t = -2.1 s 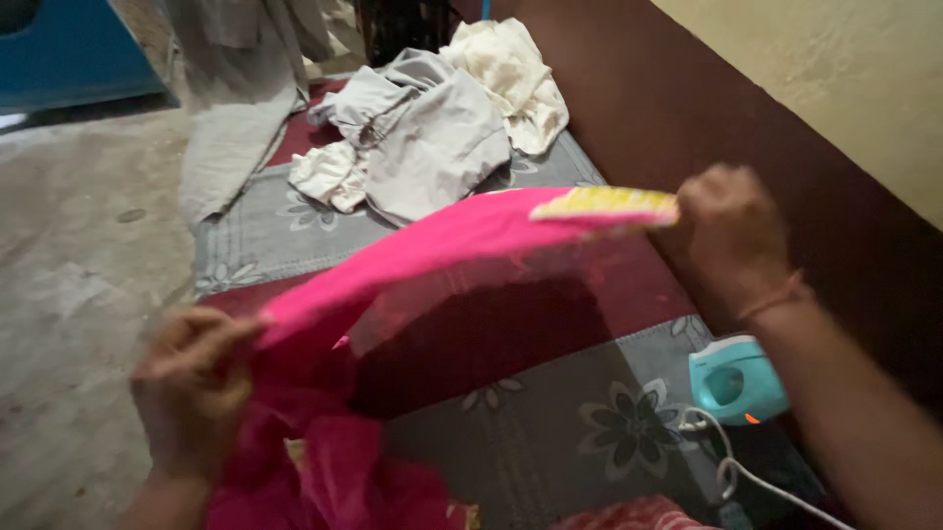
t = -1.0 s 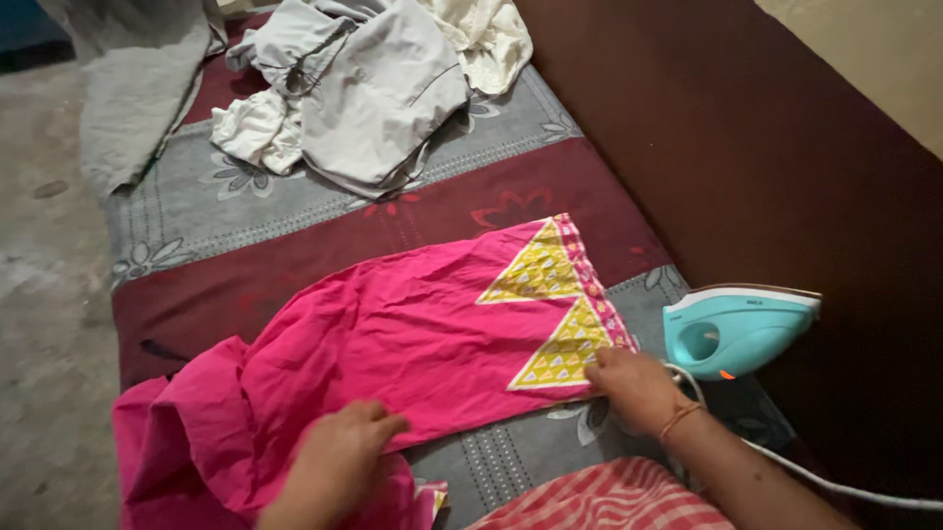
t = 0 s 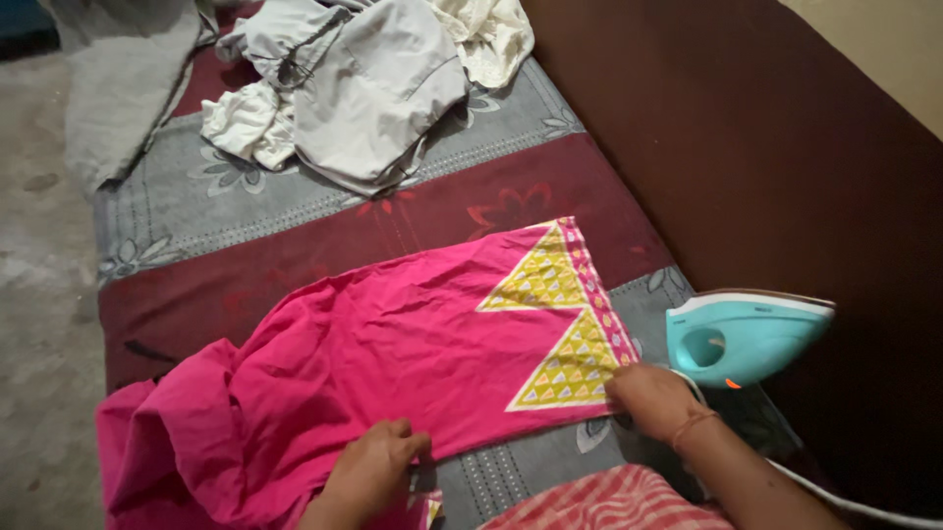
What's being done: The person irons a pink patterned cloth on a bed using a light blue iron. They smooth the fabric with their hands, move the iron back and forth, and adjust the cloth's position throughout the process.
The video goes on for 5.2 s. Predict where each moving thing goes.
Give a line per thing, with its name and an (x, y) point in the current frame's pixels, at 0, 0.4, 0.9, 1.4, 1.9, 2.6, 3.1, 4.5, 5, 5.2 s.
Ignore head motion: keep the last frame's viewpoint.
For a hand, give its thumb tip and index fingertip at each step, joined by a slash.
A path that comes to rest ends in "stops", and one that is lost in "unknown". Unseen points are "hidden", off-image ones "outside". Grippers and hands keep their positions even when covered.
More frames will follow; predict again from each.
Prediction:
pink garment with yellow triangle pattern: (361, 368) (359, 367) (362, 370) (371, 355) (369, 345) (364, 348) (368, 339) (367, 338) (370, 350) (362, 360)
left hand: (419, 480)/(423, 457) (413, 477)/(421, 461) (430, 477)/(423, 460) (505, 372)/(493, 332) (494, 371)/(474, 329) (488, 326)/(484, 295) (503, 281)/(500, 247) (502, 265)/(488, 232) (515, 378)/(499, 337) (491, 382)/(470, 341)
right hand: (620, 401)/(618, 401) (620, 403)/(616, 402) (625, 407)/(619, 400) (515, 387)/(504, 336) (546, 369)/(544, 320) (527, 337)/(527, 293) (524, 279)/(529, 245) (542, 238)/(560, 205) (563, 361)/(564, 318) (571, 365)/(581, 318)

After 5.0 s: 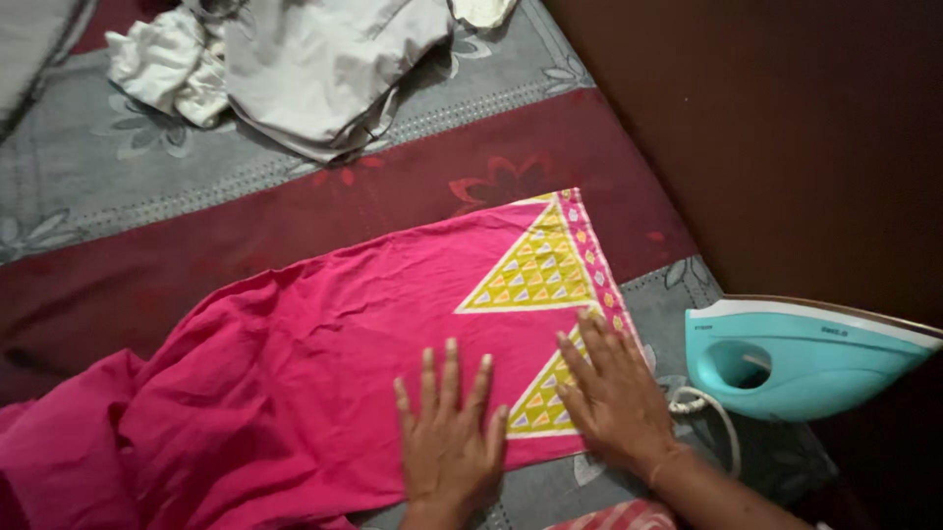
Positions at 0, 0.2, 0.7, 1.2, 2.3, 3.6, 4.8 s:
pink garment with yellow triangle pattern: (317, 375) (307, 390) (310, 376) (302, 370) (308, 382) (298, 416) (298, 416)
left hand: (502, 407)/(483, 354) (473, 410)/(447, 359) (489, 359)/(471, 312) (430, 300)/(405, 257) (487, 408)/(466, 356) (542, 463)/(498, 377) (614, 524)/(605, 430)
right hand: (561, 383)/(563, 328) (570, 386)/(584, 328) (504, 368)/(500, 314) (519, 279)/(537, 230) (564, 373)/(572, 315) (606, 411)/(625, 350) (618, 462)/(637, 384)

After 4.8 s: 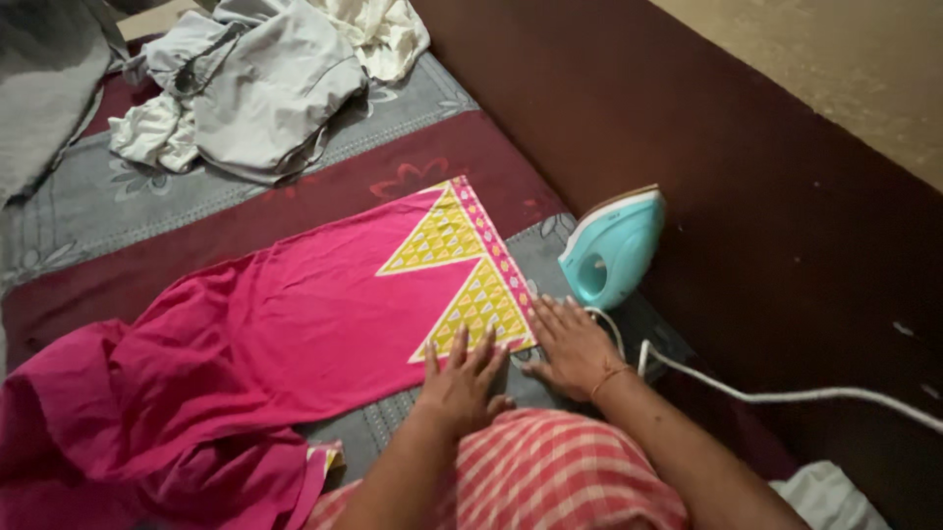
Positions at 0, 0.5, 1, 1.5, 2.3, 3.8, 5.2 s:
light blue corded iron: (611, 250) (611, 250) (607, 235) (576, 300) (494, 307) (505, 265) (383, 362)
left hand: (515, 405)/(506, 340) (568, 316)/(569, 289) (610, 304)/(596, 264) (486, 309)/(486, 292) (448, 327)/(427, 292) (445, 331)/(419, 297) (335, 358)/(308, 337)
right hand: (521, 366)/(531, 308) (579, 315)/(587, 311) (604, 300)/(615, 278) (588, 282)/(594, 296) (504, 296)/(521, 307) (501, 233)/(521, 254) (396, 343)/(422, 355)

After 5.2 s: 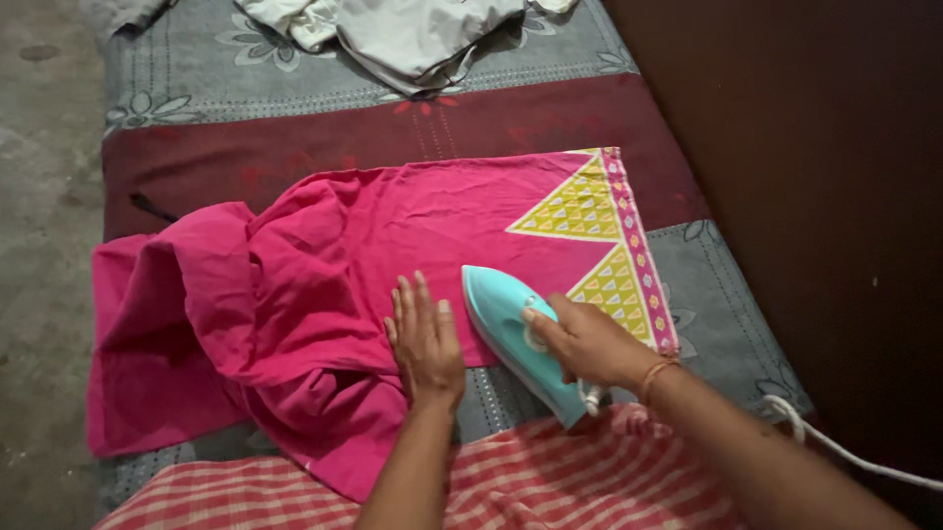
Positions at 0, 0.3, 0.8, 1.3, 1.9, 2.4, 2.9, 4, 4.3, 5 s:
light blue corded iron: (528, 336) (474, 334) (447, 332) (583, 317) (575, 264) (571, 244) (543, 229) (585, 194) (598, 186) (612, 205)
left hand: (443, 305)/(415, 272) (388, 313)/(371, 283) (364, 310)/(349, 281) (501, 284)/(470, 250) (509, 288)/(476, 249) (508, 291)/(476, 253) (510, 287)/(478, 250) (532, 275)/(500, 238) (558, 230)/(539, 191) (559, 230)/(537, 189)
right hand: (530, 314)/(545, 332) (469, 315)/(489, 331) (427, 313)/(456, 309) (584, 300)/(603, 308) (577, 244)/(593, 243) (563, 213)/(579, 231) (537, 204)/(561, 219) (583, 162)/(604, 182) (598, 150)/(620, 171) (610, 167)/(627, 196)

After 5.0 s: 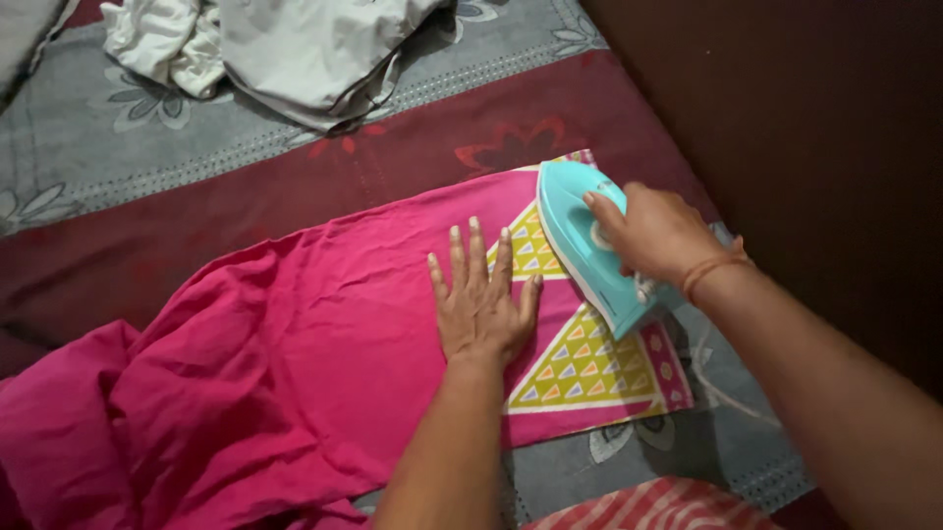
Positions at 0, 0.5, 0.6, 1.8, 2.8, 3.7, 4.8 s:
light blue corded iron: (600, 240) (606, 173) (605, 178) (612, 222) (632, 329) (605, 338) (572, 380)
left hand: (537, 278)/(503, 227) (540, 277)/(500, 225) (541, 277)/(499, 226) (536, 280)/(494, 230) (523, 347)/(496, 290) (516, 345)/(493, 290) (512, 335)/(484, 289)
right hand: (589, 195)/(618, 223) (594, 125)/(621, 167) (592, 129)/(617, 175) (600, 173)/(622, 216) (626, 281)/(644, 316) (593, 289)/(610, 319) (562, 352)/(599, 345)

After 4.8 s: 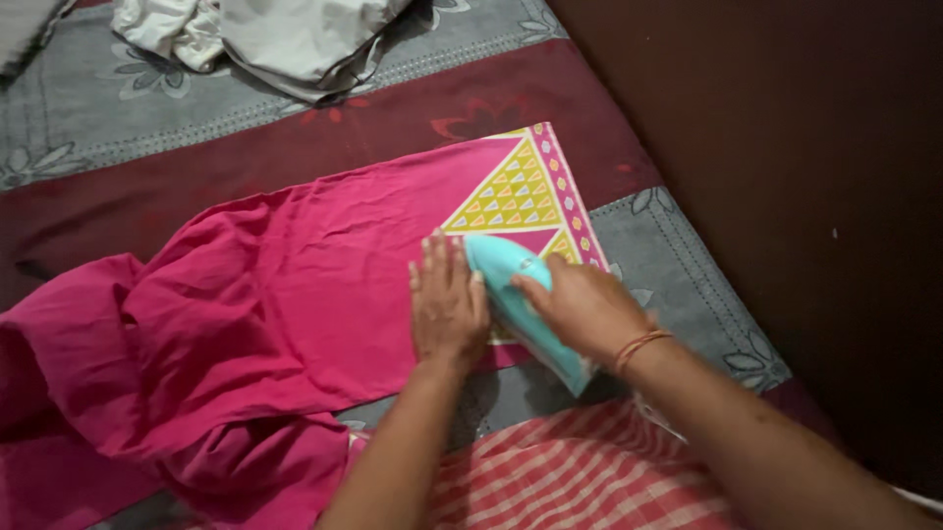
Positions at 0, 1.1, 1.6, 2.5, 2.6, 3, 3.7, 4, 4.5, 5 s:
light blue corded iron: (528, 306) (541, 134) (561, 223) (424, 335) (406, 343) (375, 375) (351, 238) (314, 182) (360, 258) (407, 175)
left hand: (478, 276)/(453, 237) (509, 280)/(479, 237) (504, 282)/(476, 238) (335, 312)/(307, 283) (291, 313)/(288, 284) (267, 317)/(279, 283) (365, 305)/(320, 274) (372, 302)/(322, 268) (359, 310)/(314, 280) (401, 241)/(371, 202)
right hand: (517, 280)/(551, 279) (528, 91)/(555, 137) (549, 180)/(567, 219) (399, 308)/(439, 323) (380, 319)/(427, 328) (349, 366)/(395, 351) (328, 220)/(369, 205) (281, 159)/(330, 158) (335, 236)/(382, 241) (386, 146)/(422, 152)

